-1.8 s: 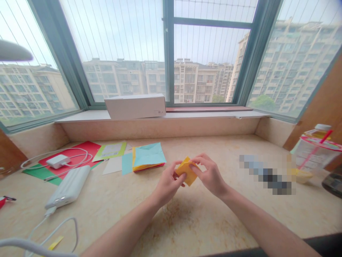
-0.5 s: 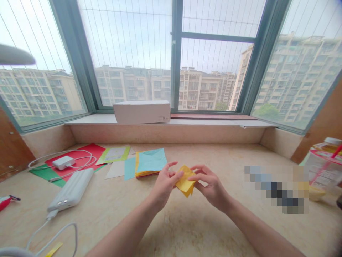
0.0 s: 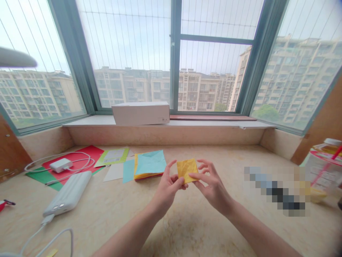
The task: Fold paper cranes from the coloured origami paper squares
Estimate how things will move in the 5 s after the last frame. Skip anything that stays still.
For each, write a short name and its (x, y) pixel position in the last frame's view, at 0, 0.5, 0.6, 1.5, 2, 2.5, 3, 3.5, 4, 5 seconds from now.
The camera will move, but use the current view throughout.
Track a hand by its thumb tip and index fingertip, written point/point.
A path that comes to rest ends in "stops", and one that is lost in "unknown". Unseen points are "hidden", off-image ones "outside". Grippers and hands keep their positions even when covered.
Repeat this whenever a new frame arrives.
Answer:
folded yellow origami paper: (188, 171) (190, 170) (191, 170) (194, 171) (195, 171) (193, 172) (195, 180) (196, 183) (195, 183) (195, 178)
left hand: (187, 176)/(177, 162) (188, 180)/(190, 178) (190, 182)/(191, 178) (193, 181)/(190, 173) (192, 179)/(193, 184) (191, 178)/(193, 183) (194, 184)/(192, 192) (190, 179)/(190, 185) (188, 176)/(188, 189) (194, 184)/(197, 190)
right hand: (195, 180)/(189, 177) (194, 178)/(192, 179) (195, 176)/(193, 178) (196, 175)/(196, 177) (197, 173)/(203, 161) (198, 172)/(197, 168) (195, 178)/(194, 166) (196, 180)/(194, 179) (197, 182)/(195, 185) (197, 175)/(197, 167)

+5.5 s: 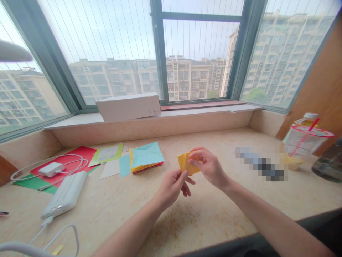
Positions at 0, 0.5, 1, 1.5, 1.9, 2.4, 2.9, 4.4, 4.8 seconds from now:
folded yellow origami paper: (189, 163) (186, 164) (184, 163) (187, 161) (187, 162) (185, 167) (178, 168) (187, 172) (186, 169)
left hand: (191, 171)/(192, 178) (185, 167)/(193, 176) (182, 164)/(183, 176) (185, 168)/(184, 179) (186, 168)/(187, 179) (185, 166)/(185, 177) (180, 164)/(183, 175) (183, 164)/(183, 169) (184, 165)/(185, 174)
right hand: (191, 161)/(190, 158) (188, 163)/(189, 163) (187, 162)/(187, 163) (189, 158)/(190, 160) (190, 158)/(193, 155) (186, 162)/(188, 162) (190, 171)/(181, 161) (190, 162)/(187, 160) (189, 164)/(186, 156)

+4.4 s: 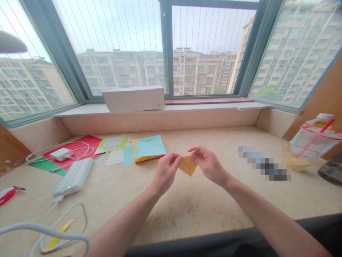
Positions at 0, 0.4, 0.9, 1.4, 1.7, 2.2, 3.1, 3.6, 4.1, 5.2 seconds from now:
folded yellow origami paper: (188, 165) (187, 162) (184, 158) (185, 157) (187, 163) (182, 162) (186, 156) (184, 161) stops
left hand: (184, 157)/(183, 162) (185, 158)/(186, 167) (184, 159)/(184, 164) (185, 160)/(183, 165) (187, 167)/(187, 170) (181, 159)/(179, 169) (180, 156)/(182, 157) (179, 158)/(178, 154) (178, 159)/(180, 157) (181, 161)/(179, 170)
right hand: (192, 156)/(188, 153) (190, 157)/(187, 150) (186, 163)/(184, 160) (184, 166)/(183, 165) (187, 170)/(187, 173) (182, 170)/(181, 177) (187, 157)/(189, 173) (185, 165)/(183, 176) (186, 163)/(182, 174) (186, 163)/(182, 172)

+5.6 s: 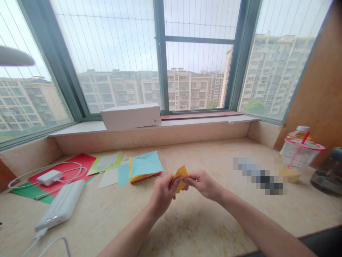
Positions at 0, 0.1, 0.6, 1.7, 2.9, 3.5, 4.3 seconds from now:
left hand: (180, 178)/(178, 188) (180, 178)/(179, 186) (181, 178)/(181, 187) (178, 173)/(182, 178) (175, 169)/(178, 174) (176, 172)/(175, 165) (181, 177)/(177, 167)
right hand: (184, 180)/(181, 188) (184, 179)/(181, 189) (184, 180)/(182, 191) (184, 184)/(179, 171) (186, 182)/(181, 182) (187, 176)/(184, 178) (185, 184)/(179, 173)

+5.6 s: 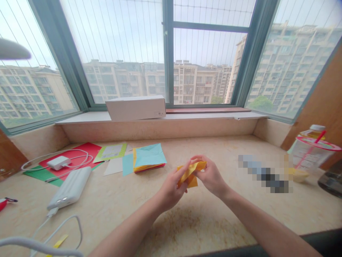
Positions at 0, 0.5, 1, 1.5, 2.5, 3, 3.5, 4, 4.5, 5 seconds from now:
left hand: (189, 181)/(193, 162) (188, 180)/(190, 161) (187, 174)/(192, 165) (188, 173)/(188, 176) (184, 170)/(184, 168) (179, 163)/(178, 170) (180, 162)/(182, 163) (179, 161)/(179, 163) (177, 162)/(177, 165) (177, 162)/(180, 167)
right hand: (190, 170)/(191, 161) (191, 169)/(192, 166) (190, 169)/(189, 168) (193, 163)/(189, 164) (185, 174)/(185, 164) (187, 175)/(185, 168) (195, 166)/(187, 163) (195, 170)/(185, 168) stops

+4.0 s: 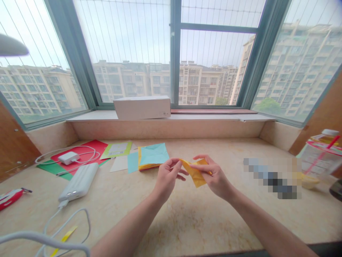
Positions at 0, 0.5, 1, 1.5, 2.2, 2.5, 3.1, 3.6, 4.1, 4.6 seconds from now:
left hand: (184, 161)/(184, 162) (182, 161)/(182, 164) (182, 161)/(184, 166) (183, 160)/(184, 165) (191, 169)/(191, 168) (192, 170)/(193, 167) (193, 171)/(194, 169) (193, 171)/(195, 171) (187, 166)/(189, 168) (187, 163)/(184, 164)
right hand: (200, 170)/(189, 168) (199, 172)/(188, 169) (200, 171)/(188, 169) (200, 171)/(190, 167) (201, 173)/(191, 170) (199, 171)/(193, 166) (197, 173)/(193, 166) (196, 174)/(193, 164) (197, 173)/(192, 164) (192, 170)/(193, 167)

